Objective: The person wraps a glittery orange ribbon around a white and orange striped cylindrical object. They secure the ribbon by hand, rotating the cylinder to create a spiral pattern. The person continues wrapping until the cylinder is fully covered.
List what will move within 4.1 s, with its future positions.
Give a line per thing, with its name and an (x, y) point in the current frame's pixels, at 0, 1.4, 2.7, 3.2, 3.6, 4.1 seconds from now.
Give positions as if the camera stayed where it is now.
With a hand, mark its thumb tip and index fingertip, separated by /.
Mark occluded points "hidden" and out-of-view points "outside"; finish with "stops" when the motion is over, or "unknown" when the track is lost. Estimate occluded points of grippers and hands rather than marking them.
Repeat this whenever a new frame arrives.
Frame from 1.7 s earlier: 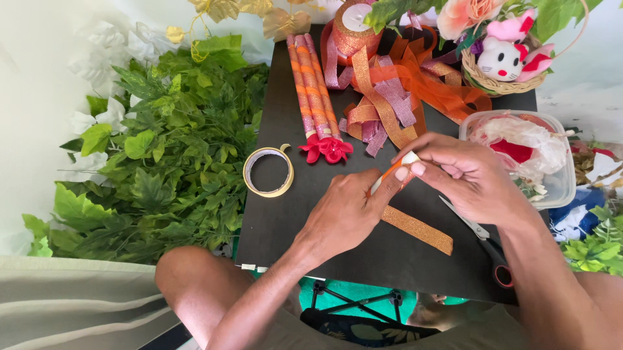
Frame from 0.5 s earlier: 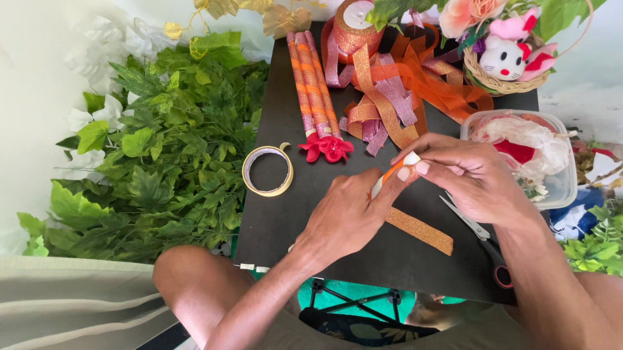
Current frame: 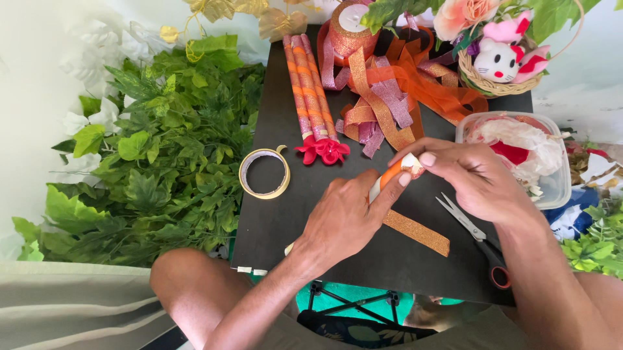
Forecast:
left hand: (404, 180)/(371, 209) (405, 180)/(370, 208) (404, 181)/(370, 210) (410, 184)/(373, 212) (403, 177)/(381, 207) (400, 165)/(380, 204)
right hand: (421, 157)/(407, 183) (413, 161)/(404, 185) (417, 165)/(402, 182) (423, 162)/(413, 188) (416, 160)/(406, 183) (419, 160)/(410, 149)

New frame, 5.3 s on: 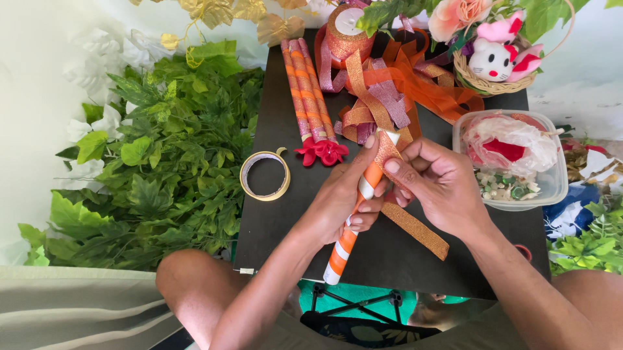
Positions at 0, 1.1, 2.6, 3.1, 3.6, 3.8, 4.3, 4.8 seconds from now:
white and orange striped tube: (359, 206) (361, 209) (362, 211) (373, 196) (368, 193) (366, 192) (368, 198) (367, 198)
left hand: (375, 134)/(382, 194) (369, 133)/(376, 194) (367, 136)/(370, 196) (383, 144)/(395, 191) (373, 135)/(384, 188) (371, 135)/(382, 185) (372, 137)/(380, 191) (369, 136)/(379, 192)
right hand: (389, 168)/(392, 176) (388, 169)/(394, 182) (388, 167)/(385, 181) (396, 156)/(393, 173) (392, 159)/(396, 172) (393, 158)/(399, 173) (393, 162)/(398, 176) (391, 163)/(394, 172)

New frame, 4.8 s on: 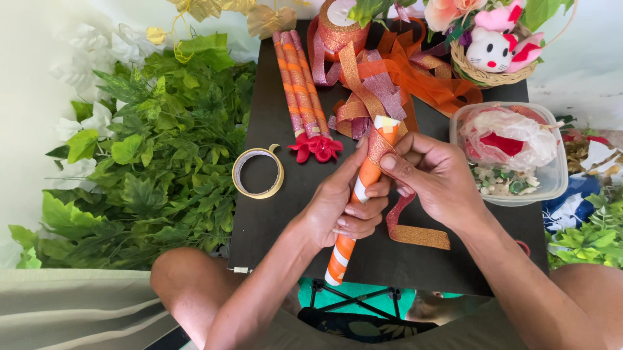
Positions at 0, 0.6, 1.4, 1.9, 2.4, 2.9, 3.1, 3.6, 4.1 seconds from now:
white and orange striped tube: (359, 197) (365, 194) (363, 184) (364, 188) (363, 186) (360, 187) (360, 187) (375, 174) (368, 171)
glittery orange ribbon strip: (395, 214) (396, 216) (403, 214) (403, 214) (403, 211) (400, 210) (398, 212) (403, 216) (408, 214)
left hand: (361, 133)/(372, 191) (370, 134)/(388, 189) (363, 132)/(376, 180) (362, 130)/(376, 184) (361, 130)/(376, 183) (353, 128)/(367, 184) (355, 127)/(367, 188) (376, 140)/(388, 190) (368, 134)/(373, 185)
right hand: (384, 161)/(388, 170) (384, 155)/(377, 163) (383, 153)/(387, 167) (382, 154)/(388, 170) (382, 156)/(387, 168) (381, 157)/(383, 168) (378, 158)/(370, 159) (393, 147)/(383, 151) (386, 151)/(386, 159)

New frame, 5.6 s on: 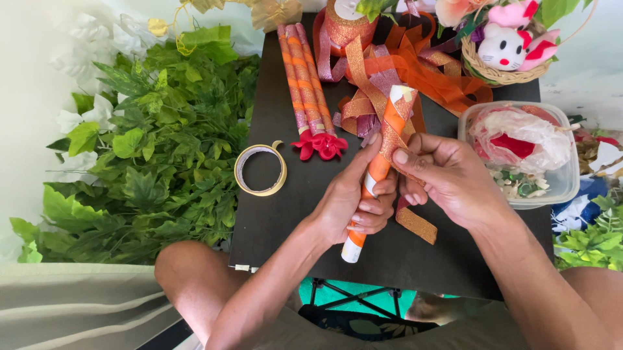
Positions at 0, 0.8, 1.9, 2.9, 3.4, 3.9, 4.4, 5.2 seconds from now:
white and orange striped tube: (377, 173) (380, 172) (376, 166) (377, 167) (387, 163) (379, 153) stops
glittery orange ribbon strip: (406, 215) (412, 212) (412, 212) (414, 216) (418, 210) (422, 213) (421, 211) (417, 209)
left hand: (375, 129)/(378, 188) (383, 135)/(397, 197) (377, 132)/(382, 182) (367, 128)/(376, 186) (385, 133)/(398, 192) (372, 132)/(382, 182) (369, 127)/(382, 183) (370, 129)/(378, 186)
right hand: (396, 158)/(400, 172) (392, 154)/(382, 158) (392, 154)/(394, 167) (390, 157)/(384, 162) (387, 152)/(378, 159) (390, 153)/(390, 163) (392, 153)/(393, 165) (392, 151)/(380, 154)

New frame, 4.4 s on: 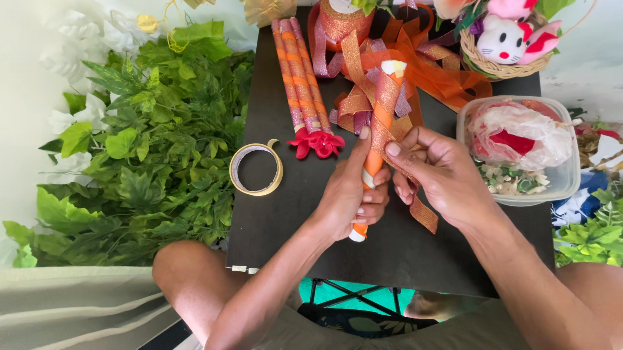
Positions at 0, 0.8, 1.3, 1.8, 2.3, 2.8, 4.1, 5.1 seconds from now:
white and orange striped tube: (376, 152) (377, 154) (388, 141) (380, 139) (383, 137) (382, 139) (386, 129) (387, 125)
glittery orange ribbon strip: (420, 209) (415, 207) (418, 203) (420, 199) (396, 153) (389, 144) (388, 143) (391, 152)
left hand: (365, 124)/(379, 181) (366, 126)/(375, 184) (380, 139)/(385, 185) (370, 128)/(377, 182) (372, 126)/(381, 180) (370, 126)/(380, 182) (377, 135)/(382, 183) (368, 128)/(376, 188)
right hand: (389, 150)/(390, 163) (389, 148)/(377, 152) (392, 145)/(383, 151) (393, 149)/(392, 159) (396, 149)/(395, 161) (392, 150)/(394, 165) (389, 150)/(390, 156) (391, 154)/(393, 170)

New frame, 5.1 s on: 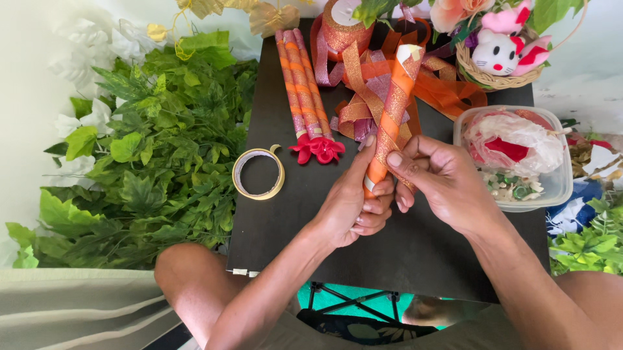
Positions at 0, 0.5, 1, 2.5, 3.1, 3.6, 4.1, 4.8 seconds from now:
white and orange striped tube: (387, 131) (389, 133) (395, 125) (394, 123) (391, 122) (382, 118) (386, 116) (393, 116)
glittery orange ribbon strip: (390, 157) (389, 154) (391, 143) (392, 153) (386, 150) (381, 152) (382, 152) (387, 147)
left hand: (369, 134)/(376, 191) (369, 135)/(381, 196) (383, 147)/(390, 191) (372, 137)/(374, 191) (373, 151)/(386, 192) (365, 139)/(378, 183) (366, 133)/(377, 183) (378, 151)/(389, 190)
right hand: (391, 159)/(393, 175) (393, 163)/(387, 173) (394, 148)/(387, 155) (391, 158)/(384, 165) (383, 158)/(382, 162) (383, 160)/(386, 170) (382, 160)/(378, 154) (387, 154)/(382, 160)

